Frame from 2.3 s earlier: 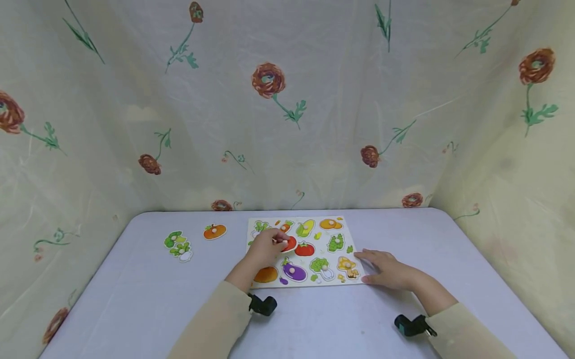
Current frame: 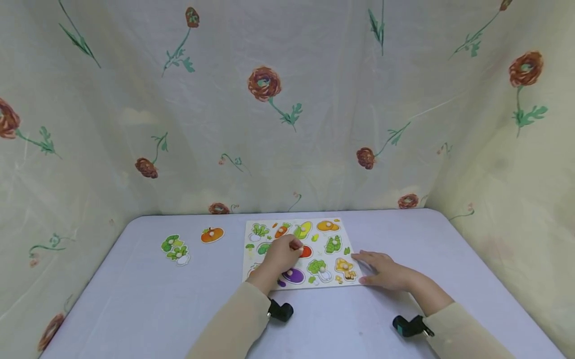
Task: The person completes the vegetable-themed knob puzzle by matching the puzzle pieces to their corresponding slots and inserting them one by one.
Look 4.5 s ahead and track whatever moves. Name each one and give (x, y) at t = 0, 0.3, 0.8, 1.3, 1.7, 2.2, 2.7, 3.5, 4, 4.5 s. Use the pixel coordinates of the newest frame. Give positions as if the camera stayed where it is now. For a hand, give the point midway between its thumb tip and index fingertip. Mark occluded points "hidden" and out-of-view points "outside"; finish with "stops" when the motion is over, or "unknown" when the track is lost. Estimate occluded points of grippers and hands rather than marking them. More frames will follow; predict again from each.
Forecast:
orange pumpkin puzzle piece: (212, 235) (212, 235) (212, 235) (212, 235) (213, 235) (213, 234) (214, 234) (216, 237) (224, 239) (229, 245)
left hand: (312, 245) (305, 245) (292, 242) (266, 234) (245, 229) (233, 226) (230, 228) (232, 232) (238, 234) (244, 239)

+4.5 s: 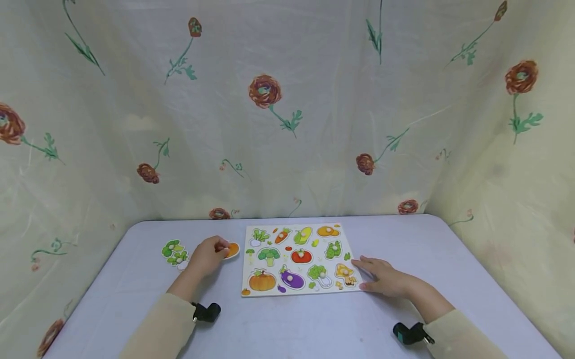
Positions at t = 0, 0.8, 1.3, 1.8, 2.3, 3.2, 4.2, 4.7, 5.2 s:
orange pumpkin puzzle piece: (229, 250) (238, 265) (252, 274) (260, 280) stops
left hand: (244, 244) (253, 258) (265, 265) (273, 270) (277, 272) (277, 273) (241, 253) (211, 245) (203, 249)

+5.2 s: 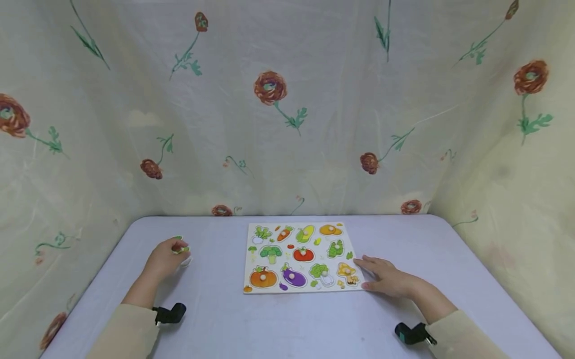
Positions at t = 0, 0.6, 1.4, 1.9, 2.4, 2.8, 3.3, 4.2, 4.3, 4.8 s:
white radish puzzle piece with green leaves: (183, 255) (183, 254) (184, 254) (189, 258) (200, 257) (215, 252) (236, 245) (259, 237) stops
left hand: (205, 246) (205, 251) (203, 251) (206, 252) (217, 251) (232, 246) (253, 239) (271, 233) (272, 233) (276, 231)

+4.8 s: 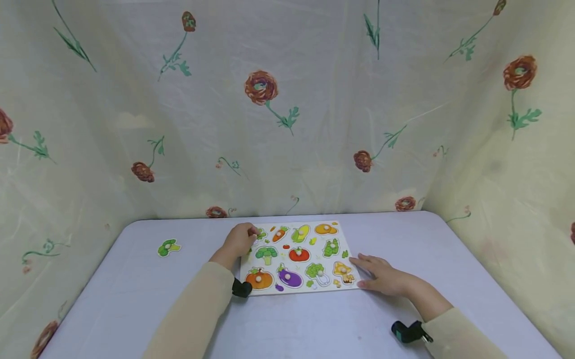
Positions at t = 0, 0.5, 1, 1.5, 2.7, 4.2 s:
left hand: (271, 231) (271, 231) (270, 231) (269, 231) (229, 228) (187, 242)

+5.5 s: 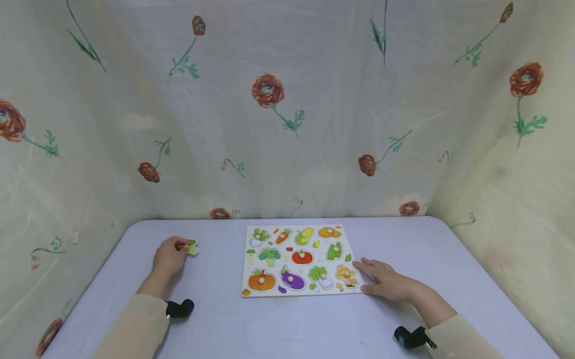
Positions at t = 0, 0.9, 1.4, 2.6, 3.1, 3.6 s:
green broccoli puzzle piece: (190, 246) (218, 249) (233, 251) (269, 256) stops
left hand: (205, 242) (234, 243) (249, 245) (280, 249) stops

